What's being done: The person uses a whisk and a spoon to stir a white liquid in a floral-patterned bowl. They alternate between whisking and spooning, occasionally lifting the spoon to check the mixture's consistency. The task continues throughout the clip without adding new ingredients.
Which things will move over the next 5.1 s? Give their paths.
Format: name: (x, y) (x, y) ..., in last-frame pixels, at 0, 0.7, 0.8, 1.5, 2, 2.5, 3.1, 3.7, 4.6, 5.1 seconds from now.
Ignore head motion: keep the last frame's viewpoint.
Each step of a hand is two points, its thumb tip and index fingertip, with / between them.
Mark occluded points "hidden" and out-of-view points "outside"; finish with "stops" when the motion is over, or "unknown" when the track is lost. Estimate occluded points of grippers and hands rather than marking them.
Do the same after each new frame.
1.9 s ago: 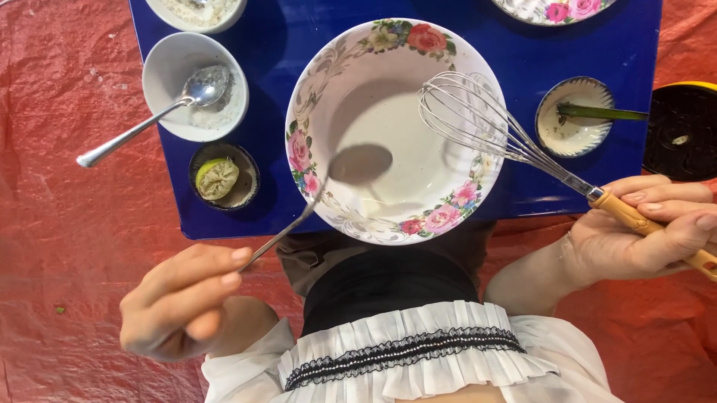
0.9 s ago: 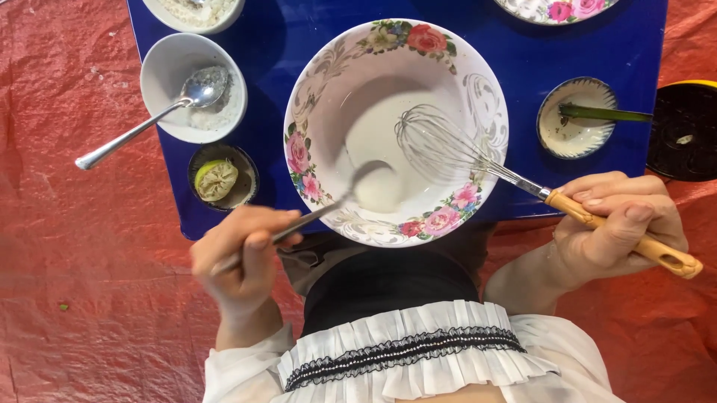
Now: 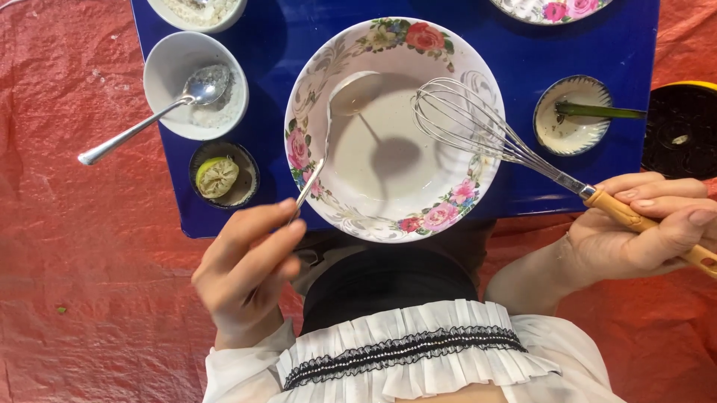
metal spoon: (316, 174) (338, 198) (342, 216) (325, 147) (379, 200) (338, 151) (389, 205) (378, 148) (333, 167) (399, 202)
wire whisk with wooden handle: (563, 179) (566, 179) (566, 178) (566, 180) (576, 180) (588, 181) stops
left hand: (295, 264)/(298, 227) (305, 224)/(315, 210) (308, 234)/(320, 226) (308, 172)/(314, 158) (358, 241)/(366, 226) (329, 212)/(332, 191) (375, 255)/(376, 242) (360, 201)/(364, 201) (345, 236)/(332, 210) (397, 264)/(390, 250)
right hand: (707, 210)/(650, 217) (710, 215)/(653, 221) (708, 213)/(653, 222) (709, 217)/(653, 222) (712, 226)/(657, 226) outside/(670, 234) outside/(667, 230) stops

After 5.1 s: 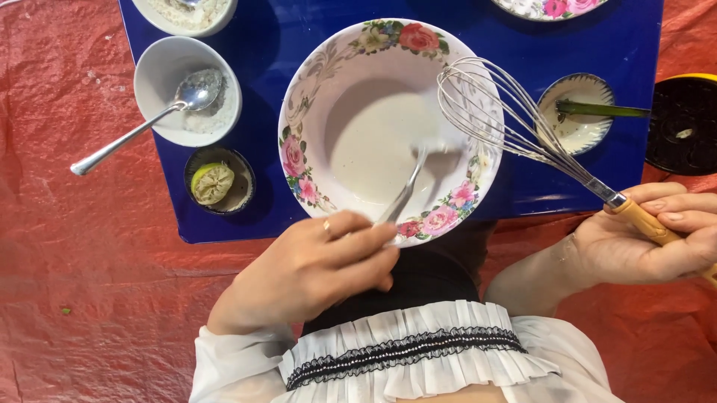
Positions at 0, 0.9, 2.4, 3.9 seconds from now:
metal spoon: (399, 205) (382, 235) (337, 140) (322, 182)
wire whisk with wooden handle: (587, 179) (588, 178) (577, 180) (566, 180)
left hand: (397, 268)/(390, 254) (369, 311)/(370, 294) (334, 200)/(325, 186) (324, 260)/(315, 236)
right hand: outside/(669, 228) outside/(674, 229) outside/(664, 226) (712, 228)/(651, 224)

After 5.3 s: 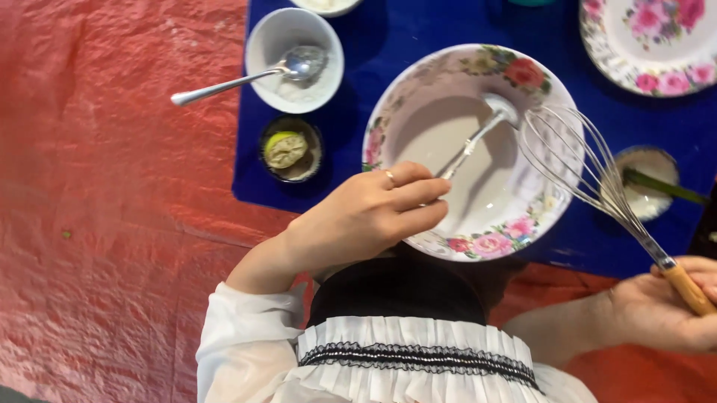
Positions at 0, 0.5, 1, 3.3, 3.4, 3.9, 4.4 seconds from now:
metal spoon: (457, 160) (408, 199) (409, 218) (380, 221) (388, 222) (381, 221) (403, 223)
wire whisk with wooden handle: (644, 238) (666, 244) (638, 243) (597, 152) (597, 152) (597, 152) (591, 153)
left hand: (426, 199)/(431, 212) (418, 250)/(392, 245) (394, 254)/(397, 240) (356, 244)/(357, 242) (365, 250)/(365, 248) (348, 251)/(350, 243) (373, 239)/(372, 238)
right hand: outside/(701, 296) outside/(716, 301) outside/(696, 284) unknown

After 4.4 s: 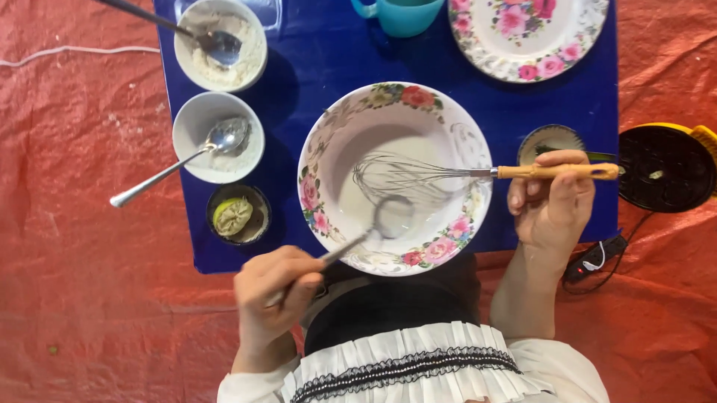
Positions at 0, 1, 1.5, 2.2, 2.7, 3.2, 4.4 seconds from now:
metal spoon: (345, 249) (339, 189) (362, 195) (349, 184) (360, 245) (340, 183) (332, 244)
wire whisk with wooden handle: (482, 172) (506, 231) (490, 231) (528, 227) (481, 191) (513, 233) (522, 207)
left hand: (316, 273)/(319, 269) (331, 224)/(324, 217) (352, 228)/(345, 216) (346, 225)/(337, 211) (339, 285)/(334, 271) (334, 221)/(325, 207) (314, 286)/(312, 267)
right hand: (571, 175)/(545, 165) (618, 258)/(586, 250) (601, 258)/(564, 250) (643, 252)/(614, 253) (571, 221)/(550, 222) (633, 268)/(590, 269) (638, 242)/(598, 241)

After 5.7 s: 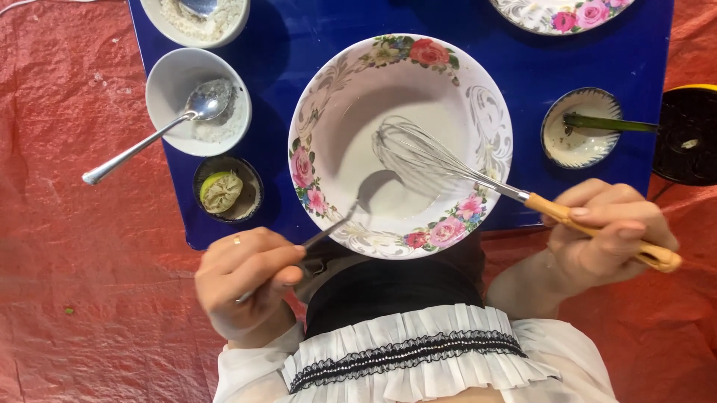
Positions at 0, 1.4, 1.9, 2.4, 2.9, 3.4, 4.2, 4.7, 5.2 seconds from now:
metal spoon: (326, 233) (303, 226) (350, 226) (351, 168) (322, 168) (351, 234) (370, 175) (372, 171) (337, 244)
wire whisk with wooden handle: (515, 194) (533, 177) (512, 166) (509, 231) (517, 224) (498, 173) (496, 239) (497, 238) (524, 180)
left hand: (299, 275)/(300, 256) (294, 269)/(293, 253) (341, 273)/(333, 250) (359, 217)/(346, 189) (327, 223)/(315, 200) (334, 281)/(330, 259) (368, 224)/(358, 196) (382, 221)/(363, 198) (329, 296)/(324, 270)
right hand: (637, 225)/(596, 221) (654, 212)/(613, 210) (620, 194)/(584, 193) (627, 256)/(584, 251) (640, 251)/(596, 244) (595, 206)/(563, 201) (605, 276)/(564, 261) (602, 280)/(563, 258) (621, 220)/(590, 214)

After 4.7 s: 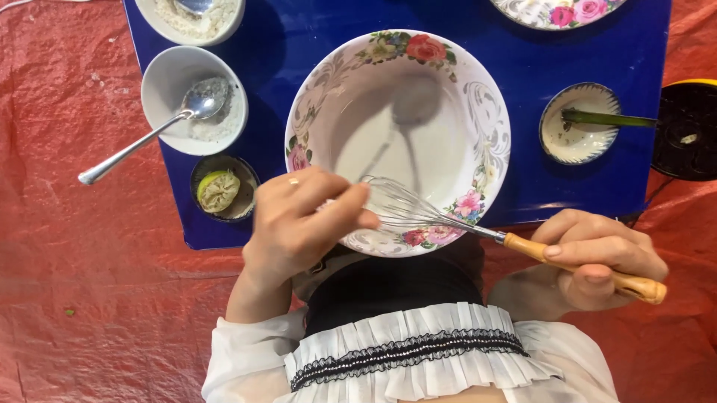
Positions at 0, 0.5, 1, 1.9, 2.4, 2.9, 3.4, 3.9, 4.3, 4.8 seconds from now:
metal spoon: (370, 168) (335, 242) (319, 223) (345, 176) (406, 193) (382, 174) (396, 213) (386, 156) (386, 222) (404, 179)
wire whisk with wooden handle: (496, 235) (523, 176) (533, 190) (499, 241) stops
left hand: (380, 219)/(360, 195) (326, 295)/(321, 269) (310, 274)/(306, 250) (344, 222)/(340, 216) (396, 258)/(398, 243) (380, 245)/(370, 227) (393, 279)/(379, 261) (397, 230)/(384, 204) (382, 287)/(375, 266) (398, 239)/(389, 229)
right hand: (602, 277)/(563, 255) (621, 216)/(590, 210) (640, 237)/(601, 225) (602, 280)/(562, 259) (600, 283)/(562, 264) (597, 280)/(561, 258) stops

